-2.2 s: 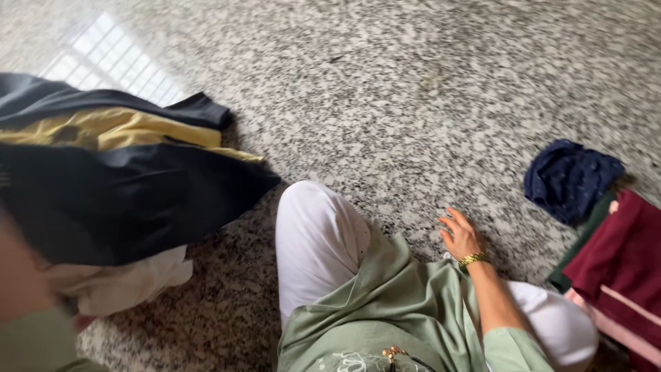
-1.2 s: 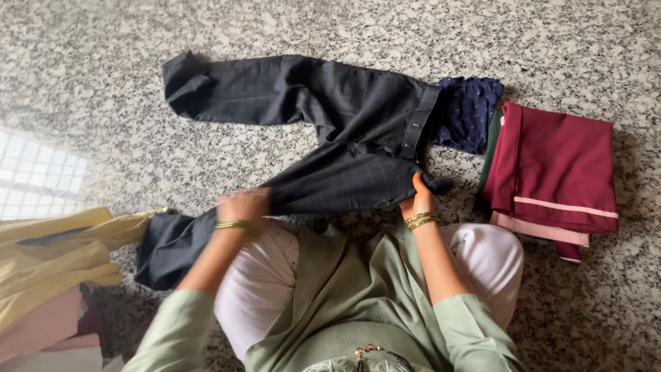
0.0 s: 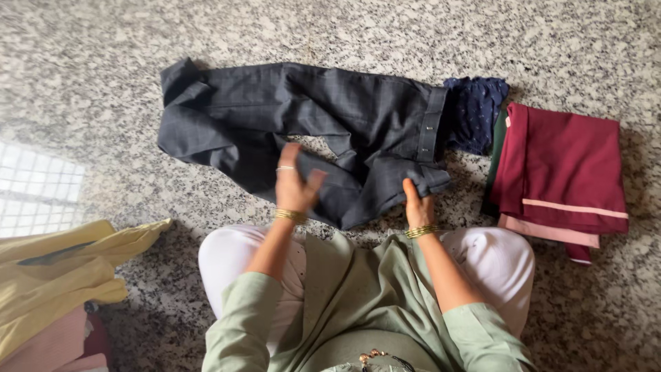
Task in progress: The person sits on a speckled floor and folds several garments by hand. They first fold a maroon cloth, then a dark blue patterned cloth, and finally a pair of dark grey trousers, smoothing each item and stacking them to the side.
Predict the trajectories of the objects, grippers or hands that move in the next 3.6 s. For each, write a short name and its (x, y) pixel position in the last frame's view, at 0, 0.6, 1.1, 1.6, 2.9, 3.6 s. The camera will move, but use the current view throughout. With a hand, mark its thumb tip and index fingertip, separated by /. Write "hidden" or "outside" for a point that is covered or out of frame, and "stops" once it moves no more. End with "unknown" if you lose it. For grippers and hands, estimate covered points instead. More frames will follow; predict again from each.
dark grey trousers: (315, 124) (311, 121) (314, 152) (280, 148) (325, 152) (369, 156)
left hand: (323, 170)/(296, 143) (344, 195)/(345, 182) (364, 246)/(376, 241) (313, 180)/(317, 174) (340, 198)/(349, 179) (286, 157)/(283, 152)
right hand: (407, 182)/(409, 178) (403, 185)/(392, 183) (424, 181)/(428, 179) (370, 213)/(362, 196) (448, 179)/(465, 163) (492, 173)/(510, 161)

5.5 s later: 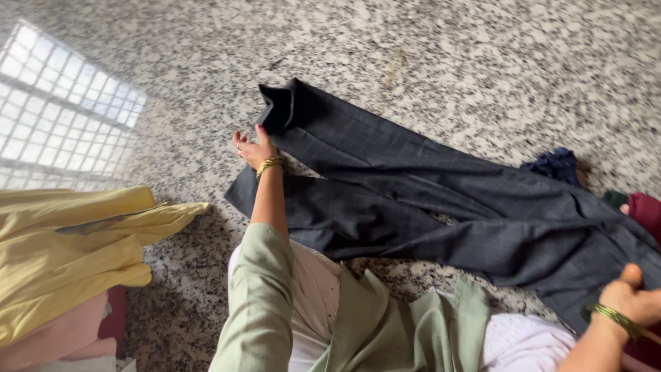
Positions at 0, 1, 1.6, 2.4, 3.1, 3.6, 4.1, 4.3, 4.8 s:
dark grey trousers: (444, 202) (380, 186) (367, 170) (376, 182) (375, 180) (372, 174) (393, 177) (408, 181) (445, 199)
dark blue patterned cloth: (556, 167) (556, 167) (556, 167) (556, 167) (593, 194) (650, 215) (655, 189) stops
folded maroon and green cloth stack: (642, 215) (642, 215) outside outside stops
left hand: (256, 125)/(242, 131) (301, 156)/(282, 134) (325, 159)/(312, 132) (348, 200)/(335, 156) (348, 205)/(336, 160) (349, 204)/(337, 159) (363, 197)/(351, 152) (360, 197)/(357, 158) (307, 165)/(295, 137)
right hand: (631, 268)/(653, 276) (563, 223)/(583, 226) (558, 281)/(618, 250) (610, 261)/(644, 260) (572, 223)/(568, 241) (645, 237)/(638, 251) (525, 219)/(571, 220) (555, 235)/(608, 233) (506, 226)/(515, 202)

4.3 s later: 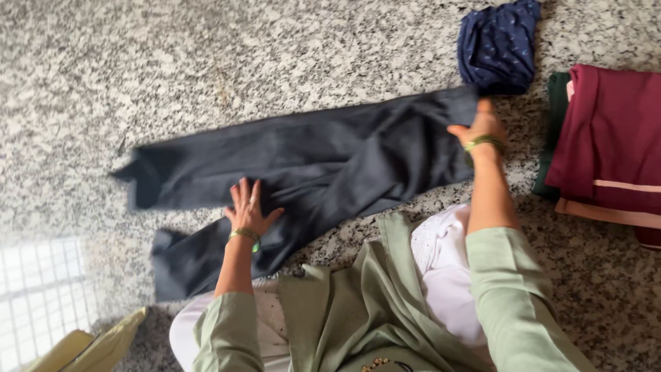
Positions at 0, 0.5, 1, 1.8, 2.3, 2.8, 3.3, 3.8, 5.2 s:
dark grey trousers: (310, 170) (344, 166) (337, 169) (324, 172) (318, 137) (317, 141) (293, 170) (293, 177) (327, 179)
left hand: (282, 212)/(255, 180) (214, 219)/(185, 204) (197, 270)/(168, 273) (115, 244)/(132, 241) (166, 146)/(157, 134) (284, 192)/(269, 164) (239, 220)/(226, 208) (335, 147)/(328, 122) (242, 207)/(225, 191)
right hand: (451, 130)/(485, 101) (404, 153)/(396, 131) (390, 156)/(375, 147) (415, 136)/(414, 132) (427, 95)/(431, 76) (387, 150)/(408, 117) (392, 134)/(402, 118) (438, 120)/(449, 116) (362, 160)/(372, 124)

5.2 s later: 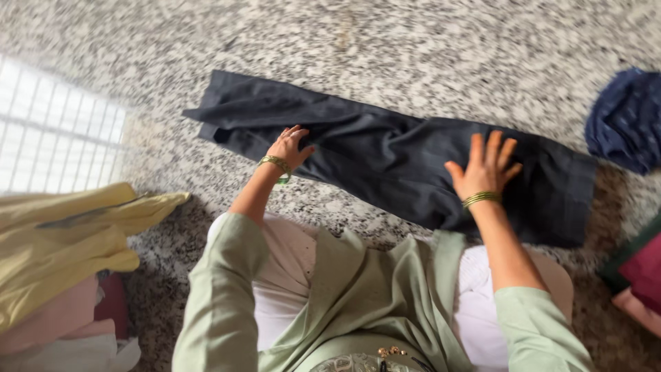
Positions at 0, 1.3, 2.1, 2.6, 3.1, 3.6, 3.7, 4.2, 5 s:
dark grey trousers: (403, 165) (399, 148) (389, 142) (404, 157) (402, 155) (397, 152) (396, 151) (396, 153) (405, 154)
left hand: (313, 152)/(306, 131) (316, 117)/(318, 108) (212, 115)/(180, 103) (356, 151)/(372, 143) (234, 116)/(229, 113) (231, 101)/(229, 102) (221, 102)/(221, 100) (240, 111)/(232, 122) (224, 115)/(215, 116)
right hand: (447, 164)/(475, 135) (426, 162)/(433, 141) (425, 162)/(431, 141) (426, 165)/(433, 144) (426, 166)/(433, 145) (428, 169)/(435, 148) (429, 169)/(435, 149) (431, 170)/(438, 149) (435, 158)/(439, 149)

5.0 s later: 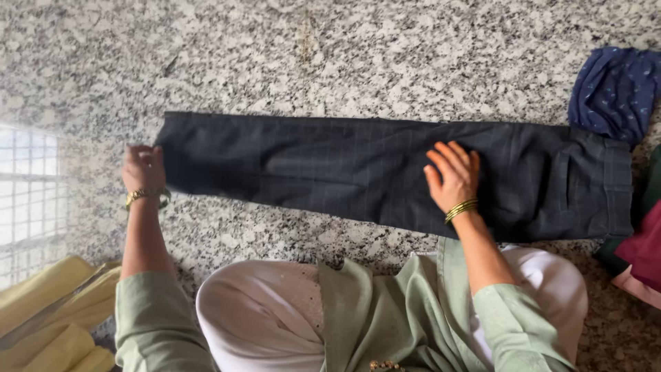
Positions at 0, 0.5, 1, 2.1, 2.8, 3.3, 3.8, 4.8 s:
dark grey trousers: (398, 176) (407, 176) (400, 172) (400, 172) (400, 172) (400, 172) (386, 168) (372, 164)
left hand: (157, 148)/(146, 151) (182, 127)/(165, 130) (317, 149)/(294, 119) (298, 153)/(271, 125) (335, 174)/(310, 149) (332, 174)/(304, 149) (238, 167)/(221, 186) (170, 138)/(171, 135)
right hand: (426, 166)/(430, 154) (410, 187)/(409, 177) (409, 175)/(417, 154) (464, 168)/(494, 136) (417, 197)/(437, 159) (413, 197)/(434, 158) (417, 184)/(434, 157) (320, 202)/(319, 174)

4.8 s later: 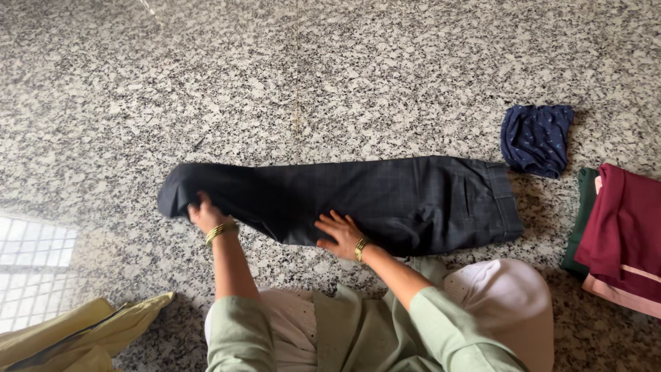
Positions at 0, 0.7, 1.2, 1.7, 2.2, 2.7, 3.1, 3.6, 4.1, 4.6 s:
dark grey trousers: (356, 204) (398, 199) (395, 204) (400, 205) (402, 204) (377, 215) stops
left hand: (199, 192)/(199, 191) (363, 246)/(372, 217) (377, 266)/(388, 251) (375, 267)/(382, 246) (377, 264)/(382, 245) (354, 219)/(350, 210) (337, 215)/(319, 193) (313, 210)/(283, 196) (357, 261)/(335, 220) (303, 270)/(301, 223)
right hand: (316, 245)/(316, 222) (420, 200)/(423, 196) (409, 193)/(415, 179) (464, 205)/(485, 186) (473, 211)/(496, 197) (395, 209)/(416, 175) (405, 197)/(415, 174) (406, 201)/(423, 175) (379, 250)/(386, 215) (412, 240)/(404, 211)

